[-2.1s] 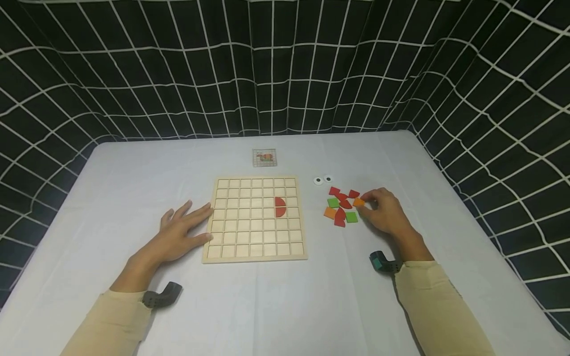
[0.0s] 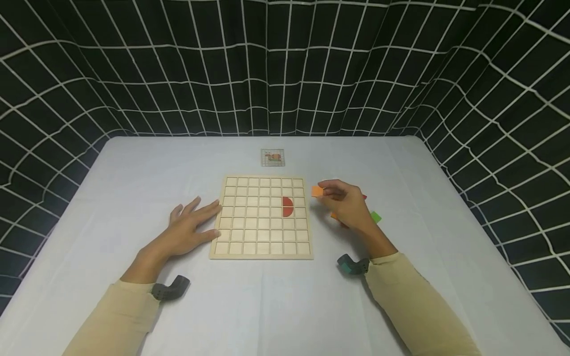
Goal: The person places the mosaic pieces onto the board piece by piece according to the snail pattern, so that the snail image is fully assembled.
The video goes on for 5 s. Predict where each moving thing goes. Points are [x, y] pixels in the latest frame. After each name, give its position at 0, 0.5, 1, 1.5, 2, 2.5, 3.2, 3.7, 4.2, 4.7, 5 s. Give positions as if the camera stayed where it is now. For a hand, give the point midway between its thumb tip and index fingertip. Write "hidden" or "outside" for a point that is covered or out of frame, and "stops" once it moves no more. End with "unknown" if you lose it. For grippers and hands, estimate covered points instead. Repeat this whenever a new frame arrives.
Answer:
orange square tile: [318, 192] [294, 192] [283, 197] [280, 198] [277, 201] stops
right hand: [325, 192] [300, 194] [289, 198] [285, 199] [283, 201] [283, 201] [292, 194] [316, 187] [348, 185] [355, 195] [351, 207]

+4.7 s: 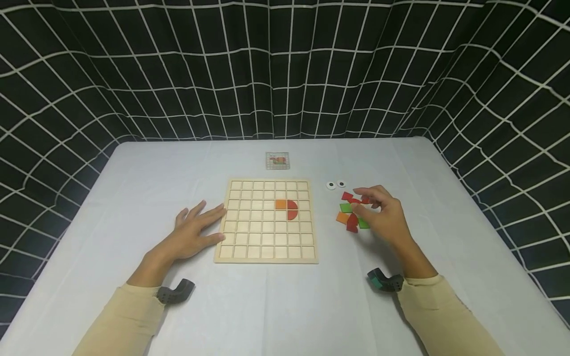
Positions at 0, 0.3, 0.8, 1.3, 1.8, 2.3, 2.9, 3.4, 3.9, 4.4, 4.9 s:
orange square tile: [342, 218] [342, 218] [342, 218] [342, 217] [343, 216] [344, 211] [340, 206] [318, 206] [296, 205] [285, 206] [281, 213]
right hand: [360, 198] [356, 209] [353, 219] [350, 220] [350, 218] [351, 214] [350, 209] [326, 208] [303, 206] [292, 209] [288, 214]

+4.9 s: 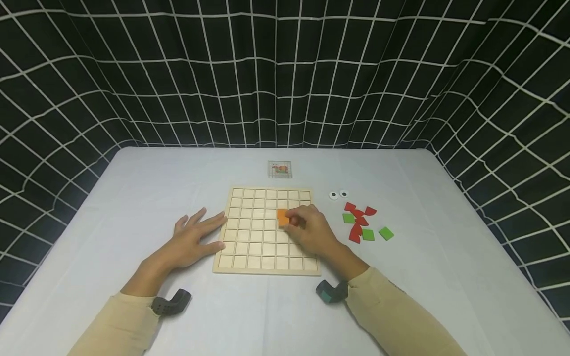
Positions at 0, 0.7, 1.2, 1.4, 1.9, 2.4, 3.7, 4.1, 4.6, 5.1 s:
right hand: [291, 222] [289, 225] [294, 221] [294, 220] [296, 215] [319, 212] [378, 199] [378, 208] [378, 209] [375, 212]

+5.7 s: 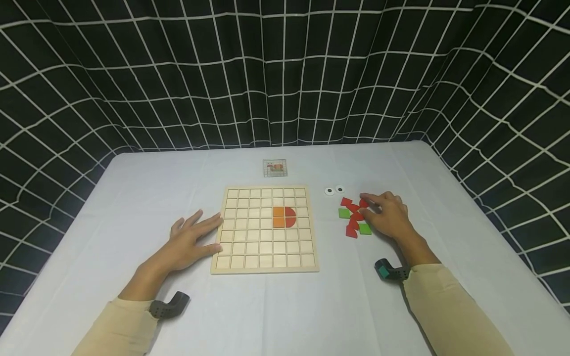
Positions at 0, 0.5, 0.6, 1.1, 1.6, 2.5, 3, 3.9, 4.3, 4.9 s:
red quarter-circle tile: [364, 203] [369, 202] [369, 202] [351, 200] [308, 203] [278, 205] [267, 206] [267, 211] stops
right hand: [368, 203] [373, 202] [373, 201] [353, 200] [311, 207] [279, 208] [269, 207] [270, 213] [272, 213] [271, 208]

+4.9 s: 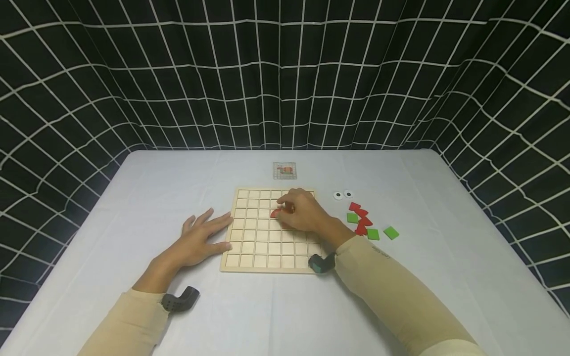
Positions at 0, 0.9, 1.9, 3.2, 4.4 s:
right hand: [281, 209] [334, 190] [380, 210] [370, 223] [370, 221]

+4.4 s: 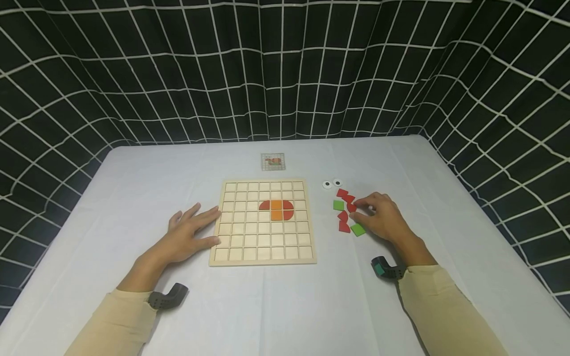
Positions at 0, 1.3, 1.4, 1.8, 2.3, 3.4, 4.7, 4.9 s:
red quarter-circle tile: [352, 208] [351, 199] [349, 199] [331, 200] [302, 202] [262, 208] stops
right hand: [359, 210] [359, 202] [357, 202] [340, 202] [310, 204] [267, 210] stops

